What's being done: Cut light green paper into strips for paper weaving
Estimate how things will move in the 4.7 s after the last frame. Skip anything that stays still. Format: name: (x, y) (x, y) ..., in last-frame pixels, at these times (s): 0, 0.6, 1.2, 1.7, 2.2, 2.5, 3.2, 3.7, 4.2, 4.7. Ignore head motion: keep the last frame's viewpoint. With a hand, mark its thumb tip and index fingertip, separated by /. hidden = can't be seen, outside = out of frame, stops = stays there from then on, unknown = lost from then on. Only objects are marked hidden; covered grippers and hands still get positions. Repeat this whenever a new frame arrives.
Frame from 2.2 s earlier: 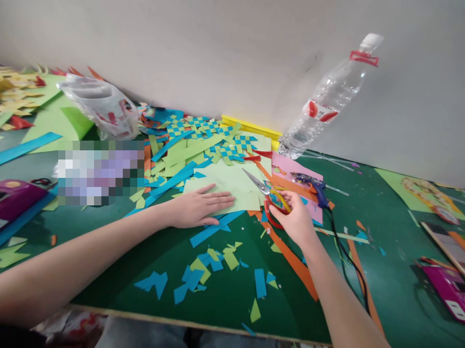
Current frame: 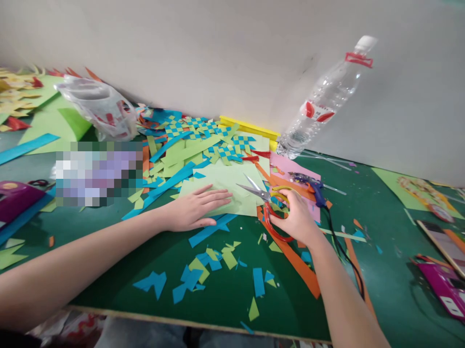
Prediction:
red and yellow scissors: (268, 200) (265, 212) (264, 216) (263, 216) (262, 218) stops
light green paper sheet: (227, 187) (230, 187) (233, 187) (233, 187) (232, 188) (232, 188) (237, 187) stops
left hand: (218, 226)/(234, 201) (218, 210)/(227, 197) (217, 217)/(229, 210) (216, 216)/(233, 212) (215, 216)/(234, 212) (215, 216)/(233, 212) (223, 210)/(235, 206) (214, 219)/(230, 213) (217, 215)/(234, 211) (216, 213)/(234, 210)
right hand: (270, 213)/(273, 192) (270, 222)/(268, 202) (275, 225)/(269, 206) (274, 225)/(267, 207) (270, 227)/(265, 209) (270, 229)/(264, 211) (272, 228)/(264, 213) (272, 230)/(266, 212) (270, 226)/(263, 208) (267, 227)/(262, 211)

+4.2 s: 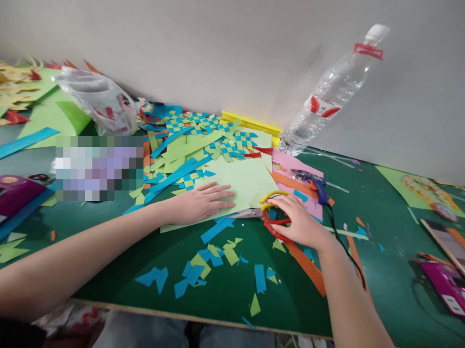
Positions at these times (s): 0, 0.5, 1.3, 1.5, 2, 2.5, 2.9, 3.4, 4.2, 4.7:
red and yellow scissors: (264, 214) (261, 215) (262, 219) (261, 218) (257, 218) (253, 219) (258, 215) stops
left hand: (219, 211)/(236, 207) (218, 210)/(235, 207) (218, 209)/(235, 208) (217, 209)/(235, 208) (218, 209)/(235, 208) (218, 209)/(235, 208) (226, 202)/(235, 198) (219, 206)/(233, 205) (215, 203)/(234, 204) (215, 204)/(234, 205)
right hand: (272, 223)/(265, 205) (269, 224)/(264, 208) (273, 229)/(267, 210) (271, 228)/(264, 210) (266, 228)/(260, 209) (259, 229)/(255, 211) (265, 226)/(261, 208) (269, 226)/(264, 209) (268, 221)/(261, 203) (266, 224)/(261, 208)

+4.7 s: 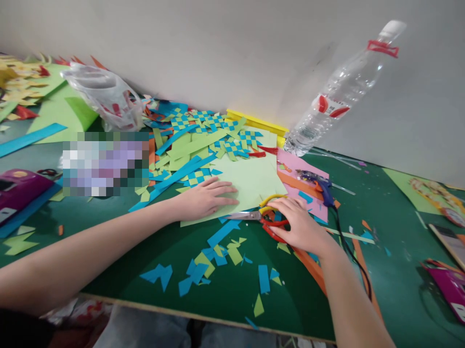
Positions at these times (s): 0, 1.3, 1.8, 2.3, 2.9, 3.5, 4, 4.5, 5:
red and yellow scissors: (262, 217) (253, 221) (256, 219) (260, 217) (258, 217) (253, 219) (248, 221) (244, 223) (240, 225)
left hand: (220, 203)/(238, 204) (221, 204)/(238, 204) (229, 201)/(232, 203) (224, 206)/(237, 204) stops
right hand: (271, 225)/(266, 208) (261, 231)/(257, 213) (264, 230)/(261, 212) (269, 225)/(264, 208) (268, 223)/(260, 208) (262, 227)/(255, 210) (257, 230)/(252, 213) (254, 233)/(249, 214) (250, 235)/(246, 217)

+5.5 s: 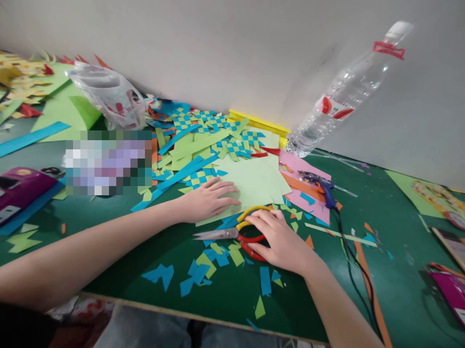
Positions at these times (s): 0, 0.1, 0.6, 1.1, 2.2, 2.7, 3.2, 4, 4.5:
red and yellow scissors: (239, 234) (240, 236) (280, 192) stops
light green paper strip: hidden hidden hidden hidden (245, 203) (249, 204) (250, 216) (249, 211) (249, 211)
left hand: (226, 207)/(240, 204) (227, 207)/(240, 204) (221, 199)/(230, 199) (227, 210)/(235, 203) (224, 203)/(227, 202) (227, 207)/(235, 205) (232, 218)/(236, 209) (233, 216)/(238, 206) (231, 215)/(237, 203)
right hand: (249, 241)/(244, 222) (251, 245)/(245, 224) (281, 204)/(289, 189) (279, 204)/(287, 193) (279, 204)/(288, 199) (269, 213)/(270, 197) (262, 222)/(261, 214) (272, 217)/(270, 222) (273, 217)/(269, 222)

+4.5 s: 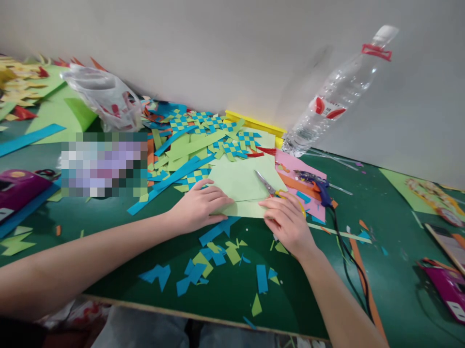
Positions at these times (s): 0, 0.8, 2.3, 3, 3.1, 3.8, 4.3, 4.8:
left hand: (227, 214)/(233, 203) (225, 205)/(235, 197) (224, 205)/(237, 201) (225, 205)/(233, 204) (225, 206)/(231, 206) (228, 206)/(232, 202) (221, 200)/(237, 197) (222, 202)/(234, 197)
right hand: (268, 215)/(264, 220) (257, 219)/(261, 200) (256, 220)/(258, 209) (263, 215)/(260, 214) (263, 215)/(260, 215) (264, 211)/(261, 210) (263, 213)/(262, 202) (262, 214)/(259, 202)

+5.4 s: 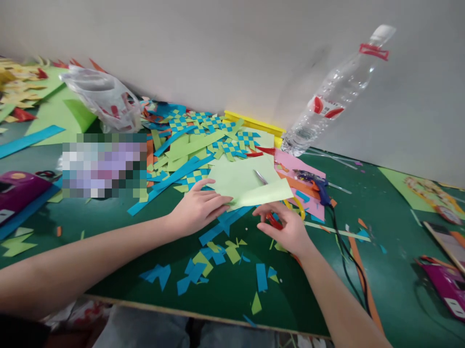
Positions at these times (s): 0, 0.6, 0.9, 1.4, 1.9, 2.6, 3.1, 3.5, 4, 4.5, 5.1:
light green paper strip: (258, 195) (260, 192) (264, 195) (271, 196) (274, 197) (280, 201) (281, 201) (281, 204) (282, 212) stops
left hand: (227, 206)/(231, 202) (229, 208)/(233, 189) (228, 202)/(229, 194) (229, 200)/(228, 192) (231, 210)/(230, 201) (231, 210)/(230, 208) (232, 211)/(230, 209) (233, 211)/(230, 210) (233, 210)/(230, 211) (232, 208)/(232, 206) (232, 208)/(232, 206)
right hand: (257, 223)/(256, 215) (234, 201)/(230, 196) (248, 194)/(243, 194) (256, 193)/(252, 192) (235, 209)/(235, 201) (239, 205)/(238, 203) stops

